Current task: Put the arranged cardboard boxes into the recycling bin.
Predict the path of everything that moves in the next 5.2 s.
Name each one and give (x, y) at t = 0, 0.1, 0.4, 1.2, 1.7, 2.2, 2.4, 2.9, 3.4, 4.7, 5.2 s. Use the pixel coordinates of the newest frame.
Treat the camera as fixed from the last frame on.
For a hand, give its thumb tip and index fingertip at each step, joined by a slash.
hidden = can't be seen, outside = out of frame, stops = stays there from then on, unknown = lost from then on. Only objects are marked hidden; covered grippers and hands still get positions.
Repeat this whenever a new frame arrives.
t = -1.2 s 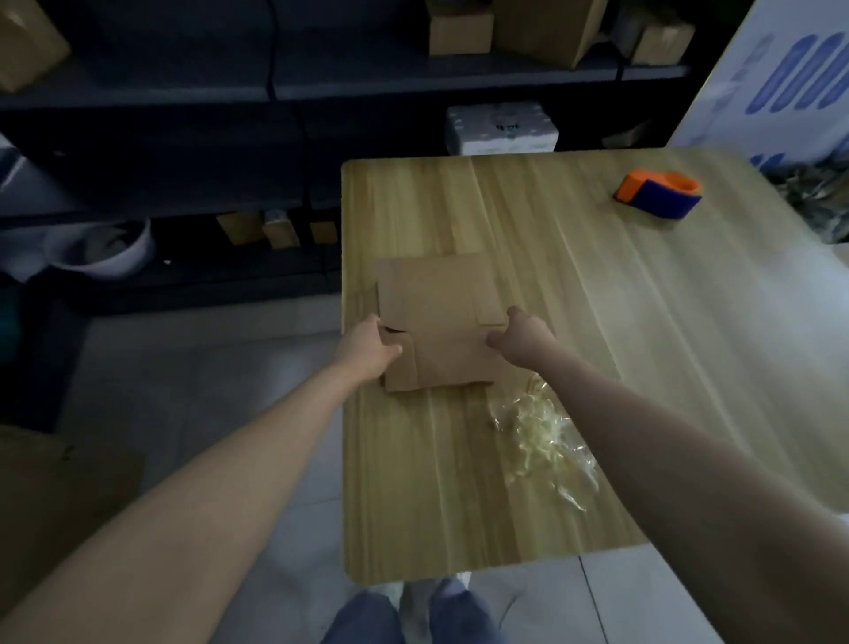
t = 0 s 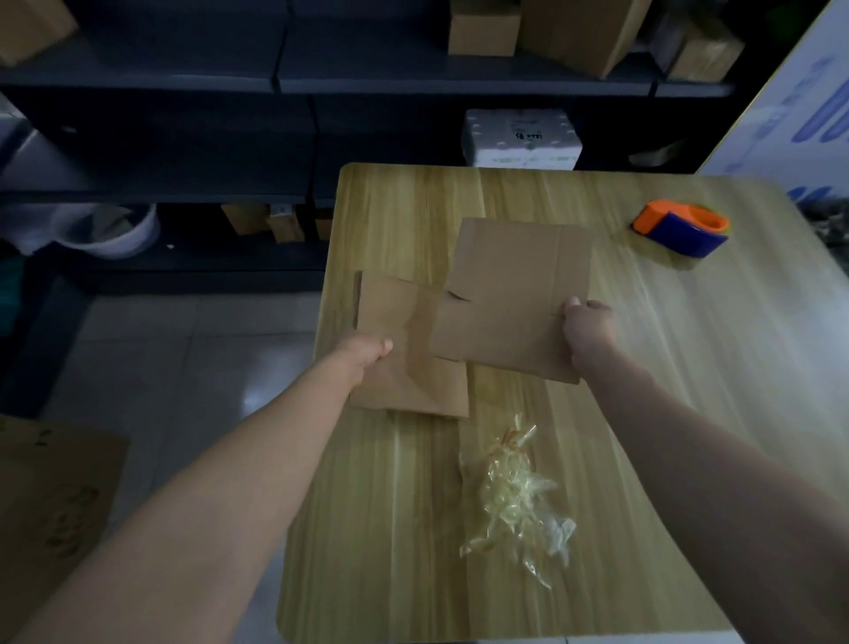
flattened brown cardboard box with a torn slit: (515, 297) (496, 282) (312, 259) outside outside outside outside outside outside hidden hidden
flattened brown cardboard box: (410, 345) (379, 327) (141, 316) outside outside outside outside outside outside outside outside
left hand: (393, 344)/(376, 344) (360, 327)/(342, 323) (103, 327)/(84, 322) outside outside outside outside outside outside outside outside
right hand: (571, 300)/(564, 305) (556, 283)/(552, 290) (369, 246)/(380, 257) outside outside outside outside outside outside outside outside

